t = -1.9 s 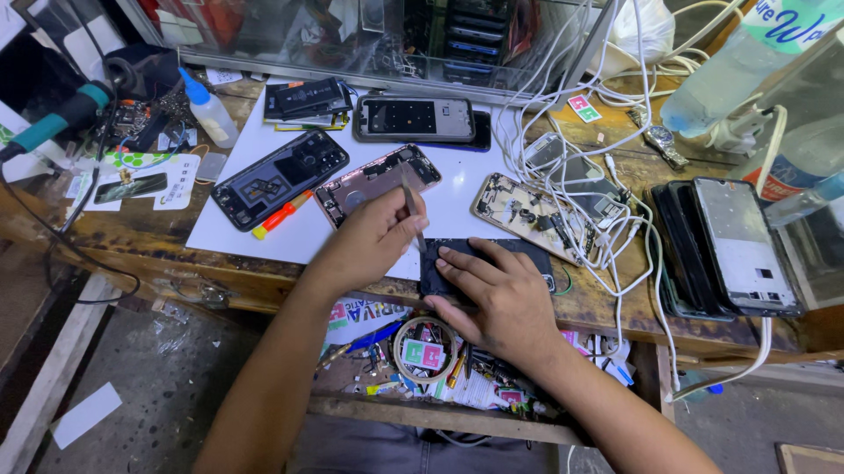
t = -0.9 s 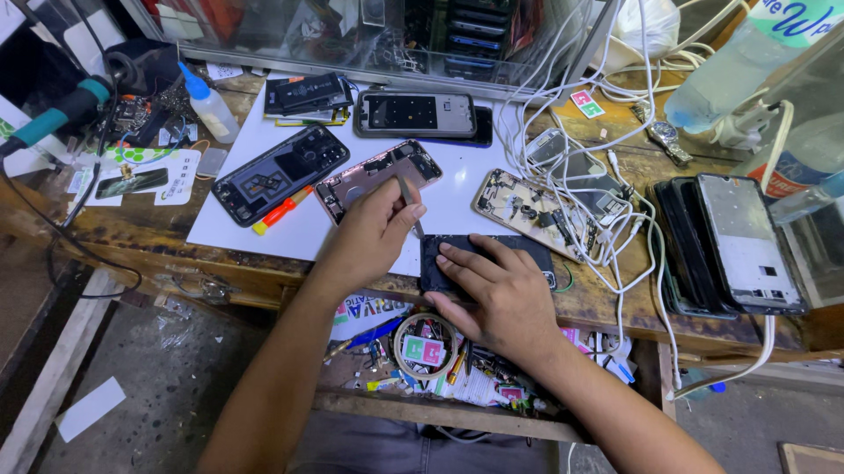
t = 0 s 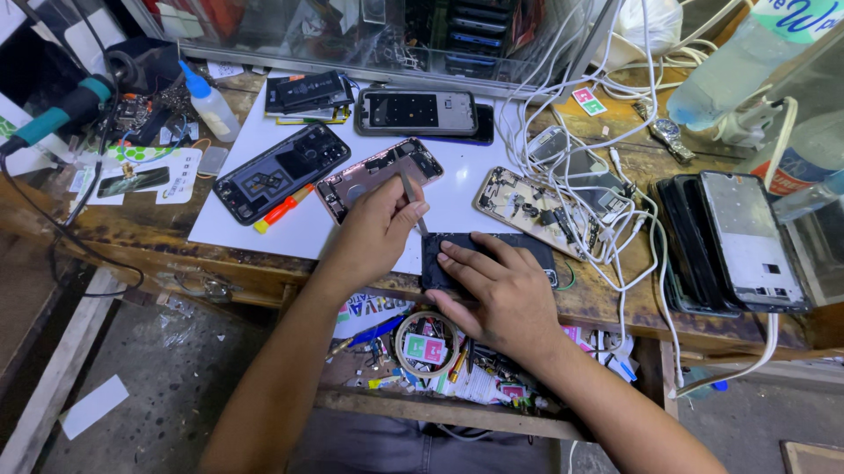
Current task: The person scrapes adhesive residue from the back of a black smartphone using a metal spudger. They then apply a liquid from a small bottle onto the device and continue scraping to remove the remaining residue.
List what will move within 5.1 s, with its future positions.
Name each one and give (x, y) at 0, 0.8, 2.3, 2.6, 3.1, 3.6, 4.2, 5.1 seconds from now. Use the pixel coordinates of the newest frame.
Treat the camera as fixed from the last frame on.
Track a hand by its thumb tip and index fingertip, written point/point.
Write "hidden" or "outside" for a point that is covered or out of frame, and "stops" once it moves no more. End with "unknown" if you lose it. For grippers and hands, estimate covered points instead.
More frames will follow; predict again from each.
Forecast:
black smartphone: (489, 263) (488, 264) (474, 288) (459, 281) (444, 250) (451, 236) (453, 222) (449, 221)
thin metal spudger: (411, 196) (401, 193) (494, 195) (497, 195) (382, 182) (381, 212) (384, 214) (409, 206)
left hand: (422, 206)/(417, 205) (416, 205)/(409, 208) (489, 210)/(491, 197) (492, 210)/(491, 197) (398, 182)/(423, 186) (395, 218)/(401, 232) (410, 233)/(407, 231) (427, 231)/(411, 229)
right hand: (436, 296)/(445, 261) (436, 299)/(444, 261) (423, 355)/(438, 330) (424, 360)/(428, 335) (445, 331)/(420, 307) (439, 309)/(440, 291) (448, 287)/(442, 263) (448, 285)/(438, 261)

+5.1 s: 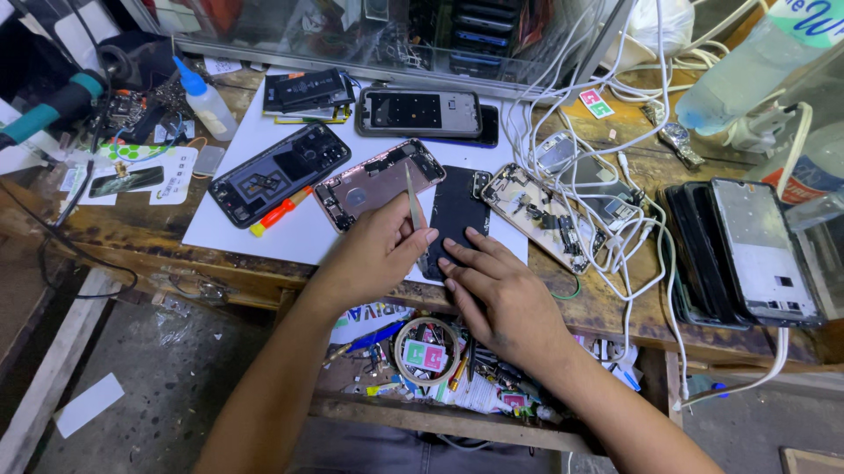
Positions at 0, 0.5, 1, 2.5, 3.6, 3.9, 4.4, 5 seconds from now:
black smartphone: (456, 224) (457, 222) (457, 223) (457, 223) (457, 239) (451, 234) (481, 263) (542, 241)
thin metal spudger: (415, 208) (419, 209) (417, 206) (411, 209) (417, 268) (378, 264) (401, 351) (446, 228)
left hand: (434, 234)/(417, 231) (435, 236)/(423, 225) (434, 231)/(416, 223) (430, 231)/(419, 222) (426, 298)/(430, 263) (405, 259)/(410, 244) (428, 318)/(432, 306) (458, 262)/(450, 255)
right hand: (454, 289)/(444, 265) (456, 287)/(446, 262) (453, 285)/(445, 262) (453, 287)/(445, 262) (444, 298)/(449, 286) (456, 295)/(493, 263) (502, 267)/(484, 295) (507, 246)/(486, 210)

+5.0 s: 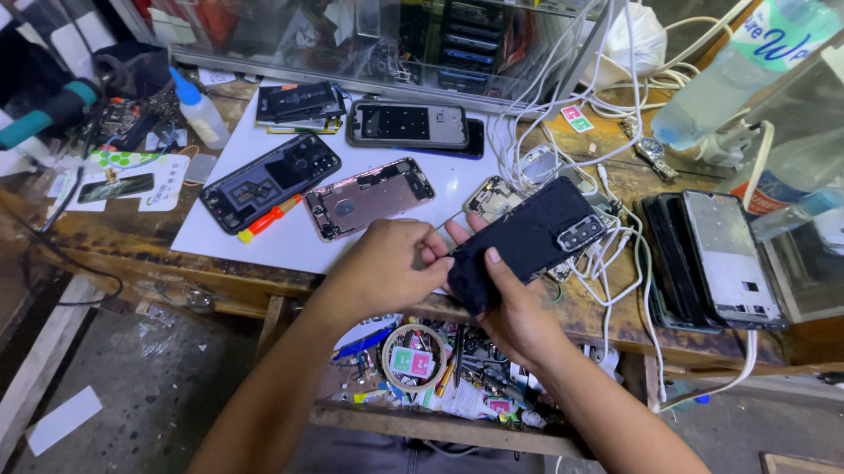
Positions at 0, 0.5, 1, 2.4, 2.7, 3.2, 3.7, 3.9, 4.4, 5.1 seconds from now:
black smartphone: (525, 245) (522, 243) (531, 232) (525, 232) (522, 232) (517, 237) (513, 240) (505, 239) (499, 244) (496, 245)
thin metal spudger: (433, 233) (424, 240) (421, 264) (428, 255) (421, 253) (423, 248) (386, 230) (393, 232) (405, 239) (414, 239)
left hand: (444, 266)/(436, 259) (437, 259)/(436, 264) (453, 270)/(459, 240) (443, 275)/(446, 278) (445, 275)/(443, 285) (444, 285)/(436, 290) (394, 221)/(430, 243) (410, 231)/(431, 245) (430, 246)/(443, 259) (437, 246)/(442, 268)
right hand: (491, 250)/(471, 216) (488, 252)/(470, 219) (503, 238)/(480, 211) (492, 249)/(473, 224) (492, 250)/(472, 225) (483, 259)/(464, 235) (489, 262)/(476, 236) (487, 265)/(475, 246) (485, 268)/(475, 249) (481, 272)/(476, 256)

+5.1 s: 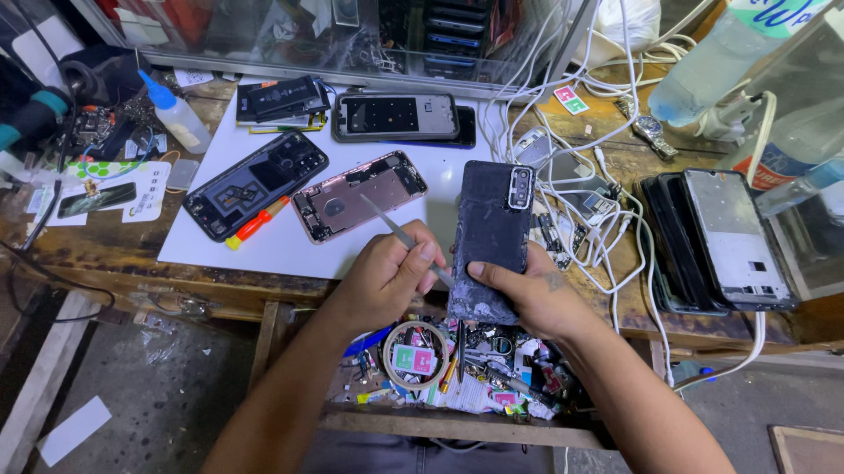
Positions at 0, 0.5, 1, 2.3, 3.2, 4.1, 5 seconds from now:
black smartphone: (492, 241) (490, 242) (487, 244) (480, 229) stops
right hand: (477, 269)/(472, 253) (473, 270)/(467, 255) (469, 274)/(461, 260) (472, 277)/(461, 267) (470, 273)/(460, 263) stops

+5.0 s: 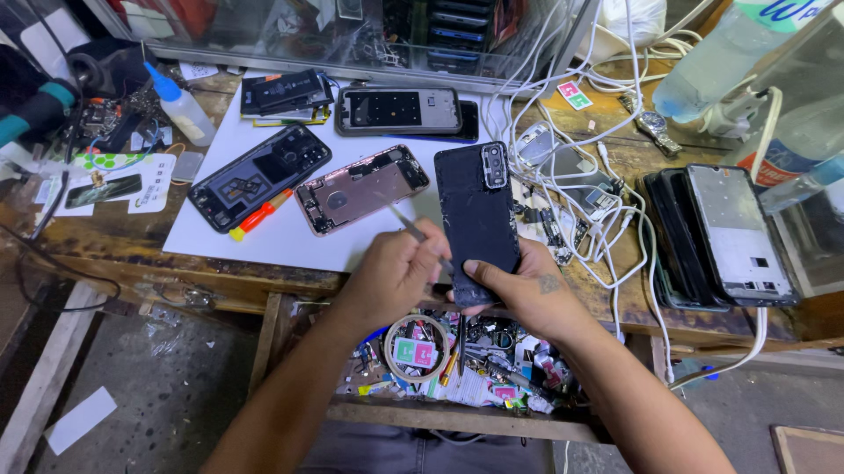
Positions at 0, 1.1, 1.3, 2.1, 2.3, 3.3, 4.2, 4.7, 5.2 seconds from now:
black smartphone: (477, 222) (479, 221) (482, 221) (499, 203) (501, 204) (501, 208) (505, 202) stops
thin metal spudger: (417, 234) (415, 235) (409, 231) (435, 223) (434, 222) (436, 231) stops
left hand: (439, 241)/(441, 259) (439, 248)/(439, 263) (435, 239)/(439, 252) (447, 242)/(444, 243) (446, 236)/(438, 244) (446, 265)/(444, 267) (436, 257)/(441, 256) (447, 264)/(441, 268) (436, 264)/(440, 267)
right hand: (470, 265)/(459, 255) (469, 262)/(462, 255) (469, 263)/(460, 255) (483, 249)/(471, 244) (486, 246)/(470, 236) (482, 247)/(466, 243) (488, 242)/(476, 232) (485, 246)/(471, 242) (489, 244)/(479, 233)

